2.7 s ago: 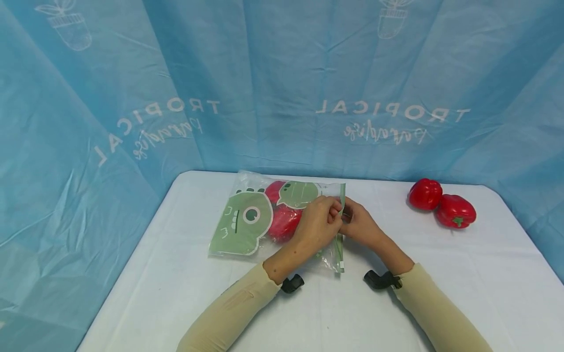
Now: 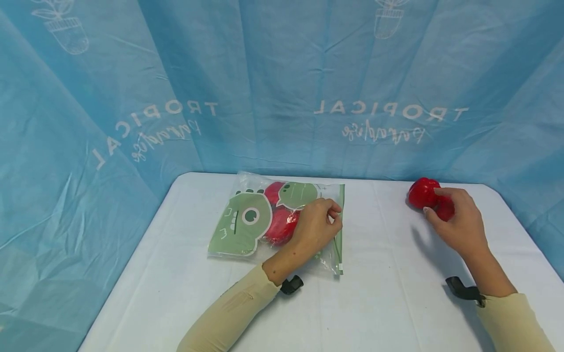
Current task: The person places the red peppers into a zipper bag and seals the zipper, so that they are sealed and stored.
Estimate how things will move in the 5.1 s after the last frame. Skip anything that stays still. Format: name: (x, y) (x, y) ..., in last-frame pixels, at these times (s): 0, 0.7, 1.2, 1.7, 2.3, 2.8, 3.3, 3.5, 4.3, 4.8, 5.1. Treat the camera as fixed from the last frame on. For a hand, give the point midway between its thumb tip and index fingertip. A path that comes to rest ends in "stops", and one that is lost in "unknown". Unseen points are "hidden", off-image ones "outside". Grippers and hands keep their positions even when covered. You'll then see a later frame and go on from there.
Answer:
red bell pepper: (449, 208) (449, 208) (454, 208) (459, 205) (465, 201) (460, 198) (439, 200) (430, 202) (396, 213) (376, 220) (365, 222)
right hand: (424, 205) (447, 204) (444, 207) unknown

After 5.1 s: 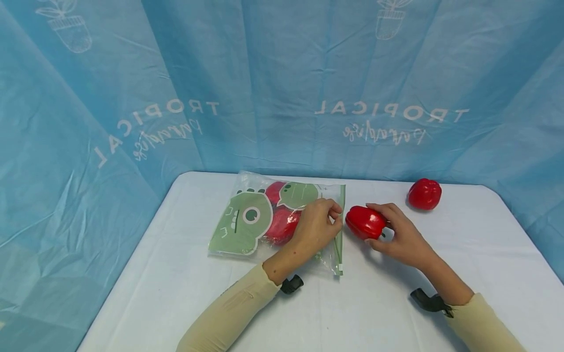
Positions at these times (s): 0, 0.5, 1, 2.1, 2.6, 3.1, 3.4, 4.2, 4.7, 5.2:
red bell pepper: (366, 222) (352, 219) (345, 212) (327, 203) (323, 200) stops
right hand: (360, 226) (349, 222) (343, 214) (330, 209) (326, 209) (335, 210) (345, 210) (388, 200) (413, 188) (419, 190)

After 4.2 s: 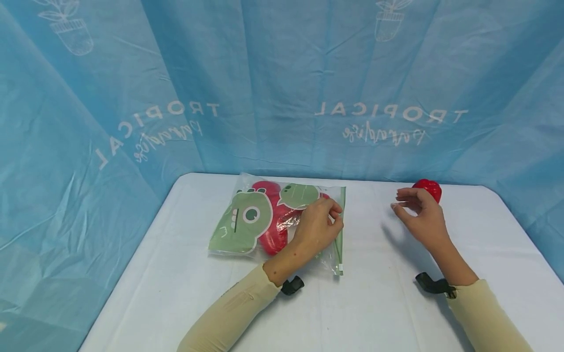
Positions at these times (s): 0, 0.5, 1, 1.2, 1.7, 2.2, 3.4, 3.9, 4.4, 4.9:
red bell pepper: (426, 192) (426, 192) (425, 194) (425, 195) (425, 194) (421, 197) (391, 207) (379, 217) (366, 226) (354, 237)
right hand: (388, 200) (413, 189) (419, 191) (418, 194) (418, 197) (415, 199) (383, 209) (369, 220) (356, 229) (345, 237)

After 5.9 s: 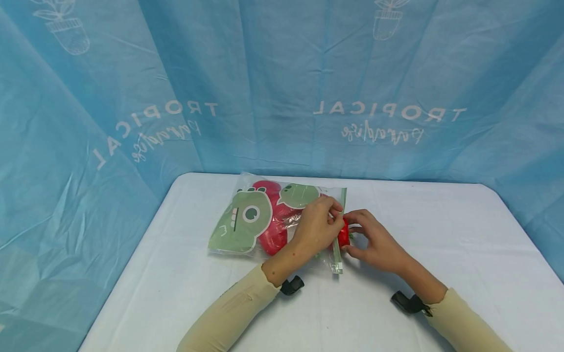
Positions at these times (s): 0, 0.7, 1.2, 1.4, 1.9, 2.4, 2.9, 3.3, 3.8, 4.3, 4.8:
red bell pepper: (321, 198) (321, 198) (321, 198) (321, 198) (321, 198) (321, 198) (321, 198) (314, 196) (311, 192) stops
red bell pepper: (340, 234) hidden hidden hidden (301, 223) (301, 223) (301, 223) (303, 221) (306, 218) stops
left hand: (335, 213) (336, 213) (335, 213) (335, 213) (335, 215) (337, 217) (339, 219) (341, 221) (345, 246) (350, 264) (331, 243)
right hand: (336, 233) (325, 227) (319, 224) (320, 226) (330, 232) (335, 243) (330, 253) (332, 245) (334, 233) stops

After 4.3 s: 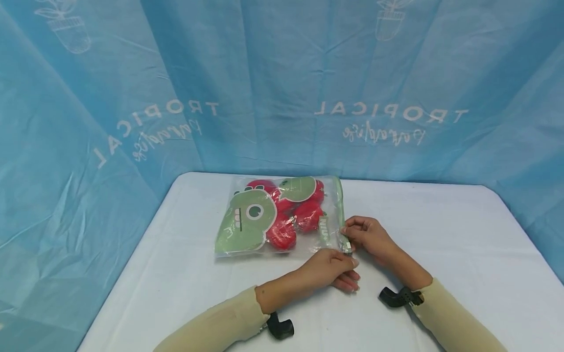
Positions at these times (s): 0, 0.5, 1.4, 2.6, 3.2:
clear zipper bag with green dinosaur print: (283, 216) (284, 214) (284, 213) (291, 212) (297, 210)
red bell pepper: (312, 192) (312, 190) (311, 189) (321, 190) (328, 190)
red bell pepper: (308, 216) (308, 214) (308, 212) (318, 213) (323, 213)
left hand: (350, 265) (331, 243) (330, 246) (335, 255) (338, 260)
right hand: (335, 231) (336, 231) (334, 235) (342, 191) (348, 177)

